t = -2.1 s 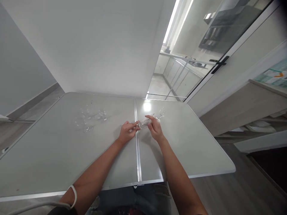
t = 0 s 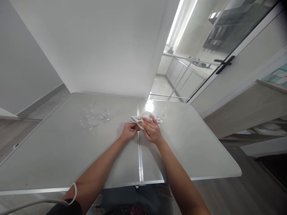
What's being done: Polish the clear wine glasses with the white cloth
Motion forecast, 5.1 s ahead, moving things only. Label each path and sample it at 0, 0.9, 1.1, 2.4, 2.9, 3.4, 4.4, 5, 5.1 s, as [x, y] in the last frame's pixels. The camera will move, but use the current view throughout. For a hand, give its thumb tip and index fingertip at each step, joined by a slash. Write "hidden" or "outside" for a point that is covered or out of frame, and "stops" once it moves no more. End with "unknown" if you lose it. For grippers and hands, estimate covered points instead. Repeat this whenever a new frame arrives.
white cloth: [141, 121] [145, 125] [145, 119] [139, 127] [136, 137] [140, 134] [141, 134] [140, 133] [137, 134]
clear wine glass: [142, 124] [141, 121] [141, 120] [140, 120] [134, 122] [134, 121] stops
left hand: [142, 128]/[140, 130] [138, 123]/[132, 122] [137, 122]/[130, 122] [138, 124]/[132, 119] [136, 123]/[135, 117] [134, 120]/[135, 117] [132, 118]/[136, 117] stops
right hand: [143, 129]/[138, 124] [153, 120]/[150, 112] [144, 125]/[142, 116] [138, 125]/[135, 122] [135, 130]/[136, 131] [137, 128]/[137, 131] [136, 126]/[135, 132] [137, 127]/[137, 131] [136, 128]/[136, 131]

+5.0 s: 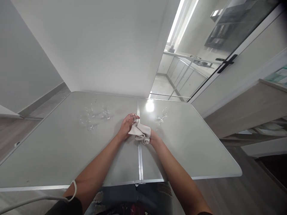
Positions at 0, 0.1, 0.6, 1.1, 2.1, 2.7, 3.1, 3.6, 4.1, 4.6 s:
white cloth: [140, 132] [137, 133] [138, 128] [138, 129] hidden [145, 136] [142, 142] [169, 127] [167, 130] [167, 129]
clear wine glass: [134, 119] [132, 119] [131, 116] [134, 118] [133, 118] [132, 116] [136, 122] [190, 119] [176, 116] [177, 116]
left hand: [132, 117]/[135, 115] [133, 117]/[134, 115] [132, 118]/[127, 112] [137, 122]/[130, 113] [137, 122]/[131, 113] [134, 118]/[128, 112] [140, 128]/[137, 116] [130, 116]/[136, 118] stops
right hand: [137, 126]/[137, 130] [136, 127]/[136, 130] [141, 121]/[140, 122] [140, 122]/[139, 120] unknown

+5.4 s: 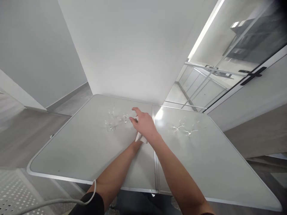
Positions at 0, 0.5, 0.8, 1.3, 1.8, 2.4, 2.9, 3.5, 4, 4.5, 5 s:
white cloth: [141, 137] [139, 130] [168, 140] [163, 127] [159, 130] [167, 124] [169, 128] [171, 129] [170, 129] [169, 127] [169, 125]
clear wine glass: [125, 118] [133, 113] [151, 131] [150, 125] [144, 122] [154, 126] [161, 131] [162, 131] [161, 131] [161, 129] [161, 128]
right hand: [132, 118]/[133, 110] [137, 112]/[138, 116] [162, 124]/[163, 127] [166, 127]/[168, 117] [162, 129]/[164, 131] [169, 127]/[170, 126] [171, 127]/[167, 122] [171, 127]/[167, 123] [170, 127]/[167, 123] [171, 125]/[169, 121] [171, 125]/[169, 122]

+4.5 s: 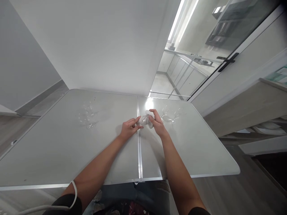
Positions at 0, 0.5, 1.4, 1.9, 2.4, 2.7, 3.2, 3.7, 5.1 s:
white cloth: [148, 118] [149, 116] [153, 116] [140, 113] [144, 117] [143, 117] [138, 115] [140, 125] [137, 127]
clear wine glass: [143, 121] [144, 120] [144, 120] [139, 120] [144, 123] [139, 117] [138, 120] [138, 115] [133, 115]
left hand: [143, 127]/[142, 117] [143, 127]/[141, 117] [143, 126]/[141, 116] [137, 120]/[138, 120] [143, 129]/[141, 123] [139, 121]/[133, 117] [140, 125]/[136, 122] [139, 120]/[135, 110] [130, 116]/[134, 111]
right hand: [150, 116]/[149, 112] [150, 115]/[149, 113] [153, 115]/[154, 112] [136, 123]/[133, 118] [148, 114]/[148, 118] [152, 112]/[143, 112] [140, 119]/[138, 117] [146, 113]/[143, 114] [137, 121]/[135, 123]

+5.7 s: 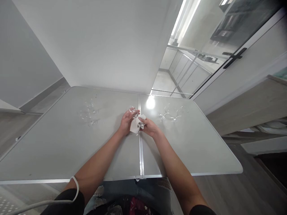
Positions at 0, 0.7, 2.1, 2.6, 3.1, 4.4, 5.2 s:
white cloth: [137, 124] [146, 116] [148, 118] [148, 118] [153, 115] [157, 132] [142, 133]
clear wine glass: [133, 112] [131, 112] [135, 116] [135, 116] [132, 114] [156, 120] [156, 118]
left hand: [132, 113]/[135, 109] [135, 115]/[127, 109] [140, 119]/[131, 111] [140, 119]/[131, 111] [136, 115]/[127, 108] [135, 115]/[135, 112] [130, 112]/[135, 118]
right hand: [137, 118]/[136, 120] [142, 114]/[142, 114] [142, 116]/[143, 116] [143, 117]/[144, 117] [152, 111]/[153, 118] [155, 122]/[153, 124] [138, 130]/[139, 127]

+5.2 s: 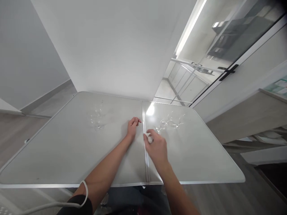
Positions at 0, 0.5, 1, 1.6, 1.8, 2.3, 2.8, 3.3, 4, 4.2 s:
white cloth: [149, 138] [117, 125] [147, 133] [150, 120] [141, 119] [151, 113] [159, 125] [157, 135] [160, 139] [158, 136]
clear wine glass: [96, 122] [93, 119] [133, 129] [137, 121] [129, 118] [147, 124] [149, 128] [152, 135] [154, 138] [152, 136]
left hand: [136, 118]/[140, 123] [135, 116]/[139, 122] [136, 118]/[145, 129] [142, 121]/[143, 120] [136, 116]/[137, 116] [148, 129]/[146, 123] [152, 134]/[149, 126] [153, 139]/[154, 131] stops
right hand: [146, 135]/[146, 133] [93, 124]/[95, 121] [141, 119]/[142, 123] [147, 121]/[147, 114] [143, 122]/[144, 121] [158, 117]/[155, 118] [160, 127]/[159, 123] [160, 141]/[154, 129] [162, 136]/[159, 130] [162, 139]/[158, 127]

